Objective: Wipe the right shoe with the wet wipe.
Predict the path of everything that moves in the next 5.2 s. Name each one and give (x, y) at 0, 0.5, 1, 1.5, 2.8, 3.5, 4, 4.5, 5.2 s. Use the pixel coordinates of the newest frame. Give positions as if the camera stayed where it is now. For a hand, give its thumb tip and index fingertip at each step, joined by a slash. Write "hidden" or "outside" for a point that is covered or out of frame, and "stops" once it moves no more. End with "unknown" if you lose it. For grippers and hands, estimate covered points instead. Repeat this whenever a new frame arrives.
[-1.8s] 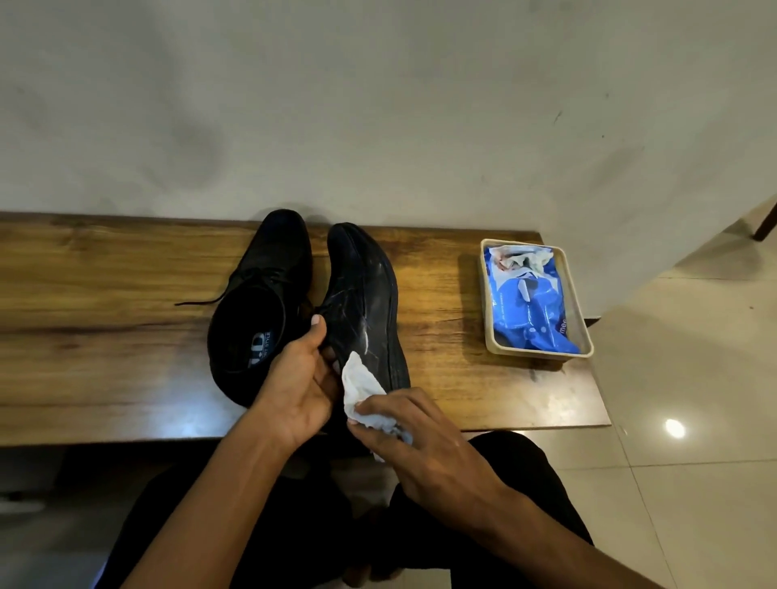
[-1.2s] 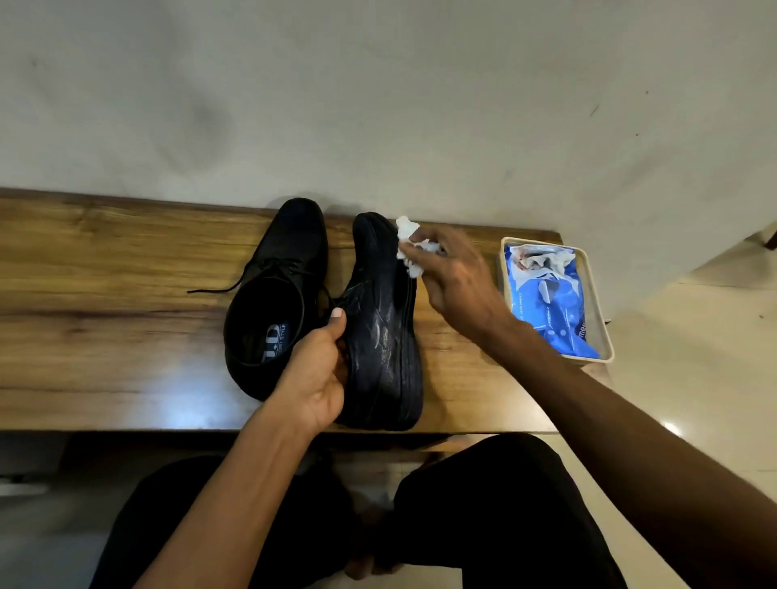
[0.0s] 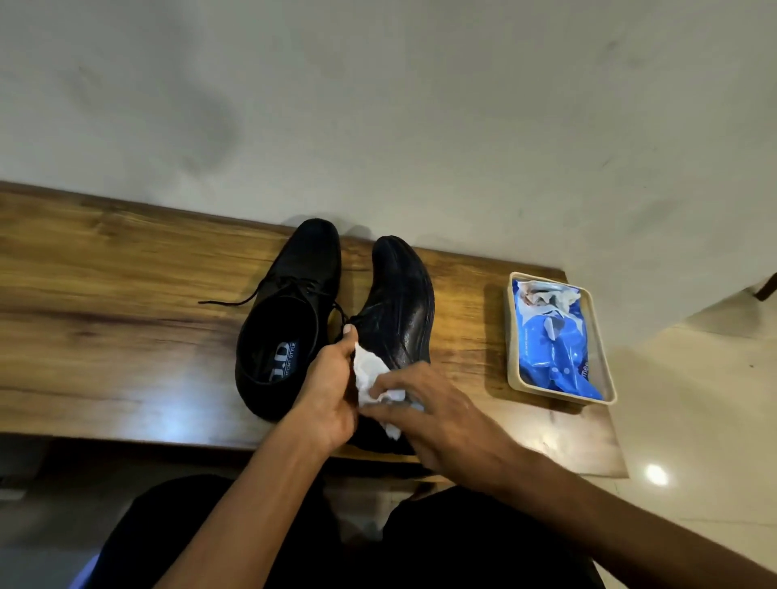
black leather shoe: (395, 334) (393, 349) (391, 349) (394, 346) (392, 337) (403, 334) (403, 328) (407, 330) (388, 321)
white wet wipe: (376, 386) (397, 240) (414, 291) (368, 240) (427, 367) (372, 293) (372, 328) (373, 320) (390, 384)
left hand: (349, 325)/(383, 352) (355, 332)/(381, 348) (355, 330)/(378, 338) (357, 325)/(377, 333) (358, 324)/(375, 333) (364, 318)/(388, 331) (366, 318)/(400, 327) (372, 325)/(401, 332) (380, 352)/(383, 373)
right hand: (398, 411)/(366, 399) (417, 247)/(392, 233) (426, 308)/(403, 292) (387, 247)/(371, 245) (443, 395)/(420, 364) (392, 318)/(375, 301) (388, 355)/(367, 329) (386, 350)/(372, 323) (404, 392)/(382, 378)

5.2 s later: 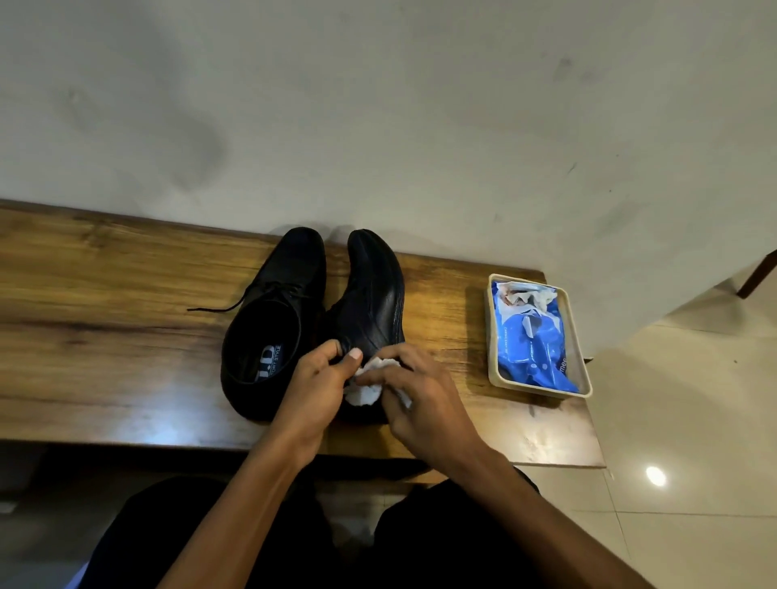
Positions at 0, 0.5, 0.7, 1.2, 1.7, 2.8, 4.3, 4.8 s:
black leather shoe: (368, 322) (374, 322) (384, 329) (391, 341) (380, 332) (390, 328) (392, 291) (361, 275)
white wet wipe: (370, 381) (402, 323) (431, 403) (423, 304) (417, 337) (445, 286) (423, 260) (353, 277)
left hand: (360, 351)/(364, 371) (372, 335)/(384, 326) (372, 330)/(388, 331) (385, 320)/(410, 321) (379, 321)/(411, 317) (456, 345)/(467, 292) (355, 272)/(396, 243) (297, 257)/(357, 236)
right hand: (384, 389)/(362, 376) (413, 336)/(398, 320) (436, 417)/(422, 399) (428, 313)/(407, 301) (429, 357)/(403, 333) (457, 300)/(424, 281) (456, 272)/(423, 244) (371, 298)/(341, 268)

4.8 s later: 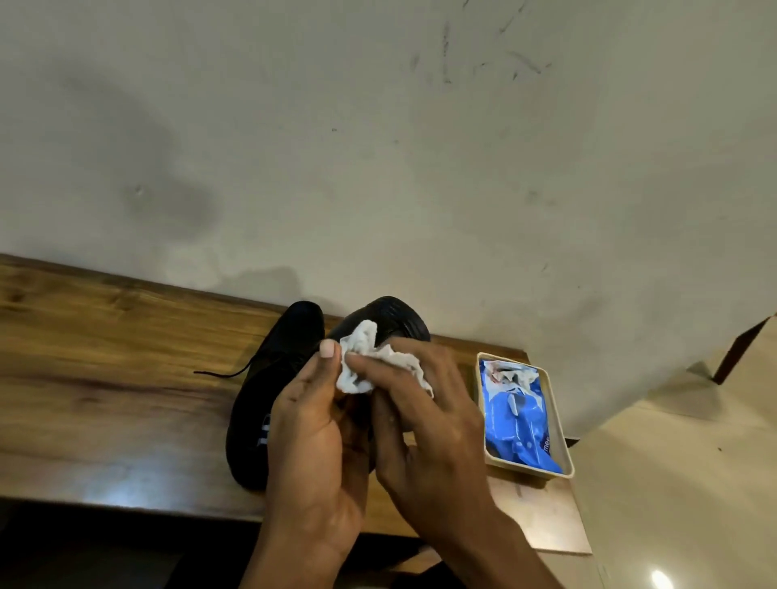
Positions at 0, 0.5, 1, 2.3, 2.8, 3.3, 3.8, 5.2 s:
black leather shoe: (376, 358) (372, 362) (362, 360) (329, 367) (301, 378) (275, 379) (291, 377) (375, 456)
white wet wipe: (370, 359) (406, 285) (419, 338) (376, 359) (323, 308) (299, 322) (327, 437) (430, 479)
left hand: (329, 343)/(374, 327) (342, 342)/(369, 325) (333, 344)/(355, 320) (284, 333)/(305, 320) (253, 339)/(278, 325) (222, 344)/(251, 329) (224, 340)/(254, 327) (340, 369)/(354, 384)
right hand: (384, 378)/(361, 352) (418, 296)/(392, 282) (427, 360)/(418, 323) (375, 377)/(369, 346) (348, 327)/(337, 292) (320, 346)/(306, 307) (337, 448)/(326, 428) (434, 491)/(426, 465)

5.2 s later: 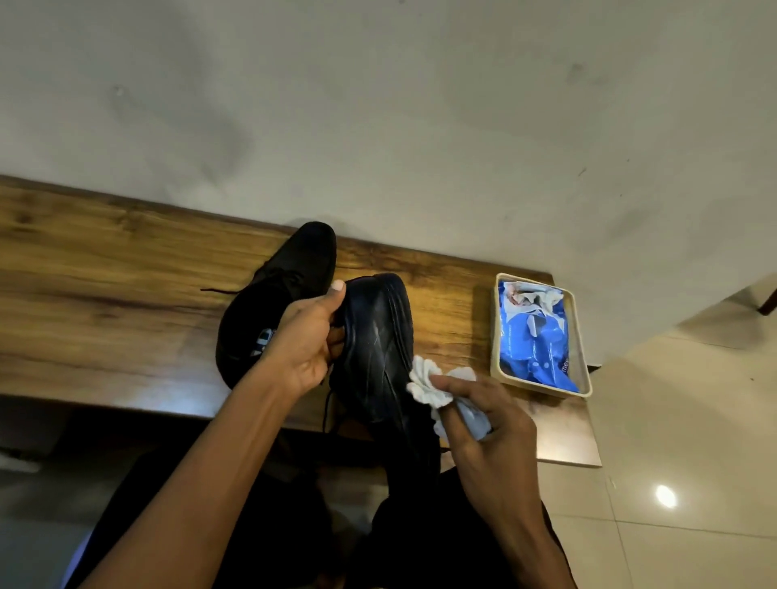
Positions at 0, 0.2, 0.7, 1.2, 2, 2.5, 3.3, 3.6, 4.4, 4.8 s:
black leather shoe: (384, 370) (388, 365) (382, 369) (394, 390) (391, 388) (391, 387) (396, 385) (395, 386) (398, 381) (395, 367)
white wet wipe: (437, 391) (421, 389) (375, 384) (358, 291) (383, 282) (371, 334) (361, 352) (398, 353) (427, 361) (451, 429)
left hand: (346, 285)/(361, 300) (355, 282)/(373, 294) (353, 301)/(370, 317) (346, 305)/(368, 309) (351, 304)/(370, 309) (352, 306)/(365, 312) (351, 307)/(363, 318) (348, 306)/(363, 315) (353, 300)/(367, 305) (360, 282)/(369, 294)
right hand: (441, 403)/(433, 377) (430, 407)/(416, 378) (371, 410)/(377, 388) (374, 299)/(361, 291) (396, 292)/(387, 288) (383, 341)/(372, 333) (366, 360)/(359, 350) (408, 360)/(397, 357) (437, 372)/(427, 365) (452, 438)/(442, 422)

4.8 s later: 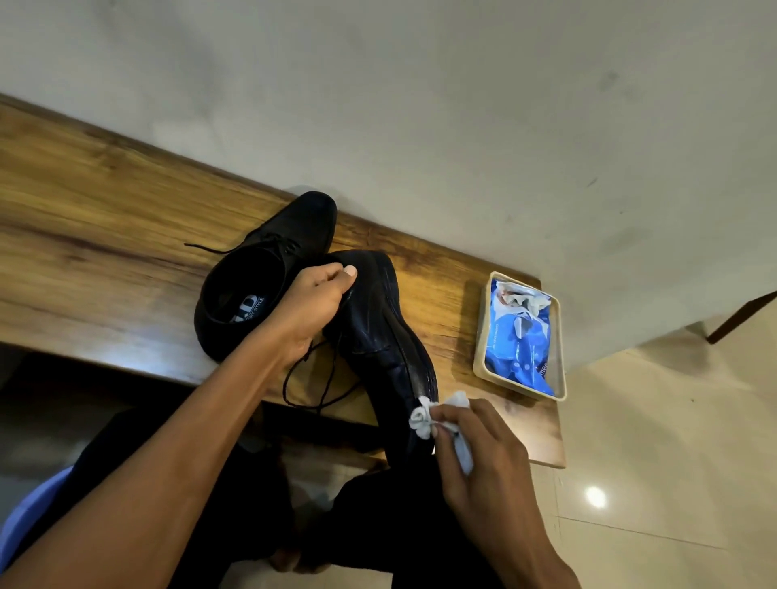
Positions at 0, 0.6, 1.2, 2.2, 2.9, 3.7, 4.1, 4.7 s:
black leather shoe: (385, 352) (382, 340) (407, 322) (360, 268) (356, 245) (367, 312) (356, 310) (362, 305)
white wet wipe: (437, 420) (399, 300) (387, 292) (423, 243) (487, 249) (468, 258) (396, 282) (411, 300)
left hand: (362, 260)/(367, 274) (369, 286)/(381, 303) (376, 284)/(398, 305) (374, 281)/(382, 298) (355, 251)/(350, 251) (363, 298)/(371, 302) (354, 290)/(381, 291) (340, 282)/(371, 288)
right hand: (437, 428)/(429, 412) (411, 318)/(399, 297) (399, 316)/(389, 290) (436, 259)/(420, 239) (495, 264)/(486, 241) (468, 283)/(469, 250) (407, 297)/(397, 273) (408, 315)/(408, 286)

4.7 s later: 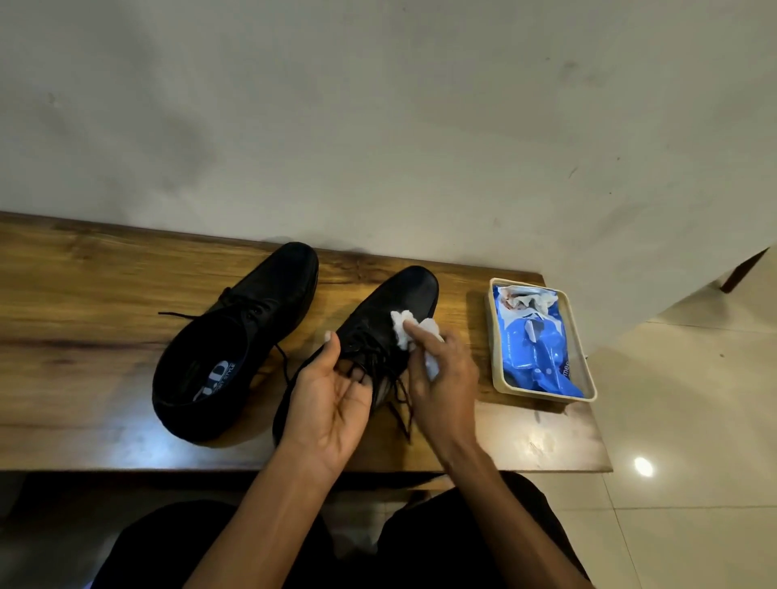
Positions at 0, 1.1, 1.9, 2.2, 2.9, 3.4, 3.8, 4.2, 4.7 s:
black leather shoe: (364, 350) (352, 355) (350, 355) (353, 356) (351, 346) (348, 342) (361, 340) (353, 356) (363, 360)
white wet wipe: (414, 332) (394, 293) (395, 332) (403, 305) (390, 398) (395, 341) (395, 403) (370, 434) (405, 363)
left hand: (336, 332)/(370, 329) (324, 334)/(354, 333) (369, 352)/(374, 354) (370, 350)/(365, 346) (347, 335)/(359, 327) (360, 333)/(368, 328) (386, 323)/(399, 315) (337, 408)/(344, 409) (365, 404)/(377, 393)
right hand: (414, 348)/(408, 318) (399, 303)/(389, 282) (391, 333)/(387, 324) (402, 305)/(399, 295) (390, 380)/(383, 375) (396, 341)/(388, 337) (397, 381)/(392, 375) (372, 414)/(373, 405) (402, 366)/(400, 348)

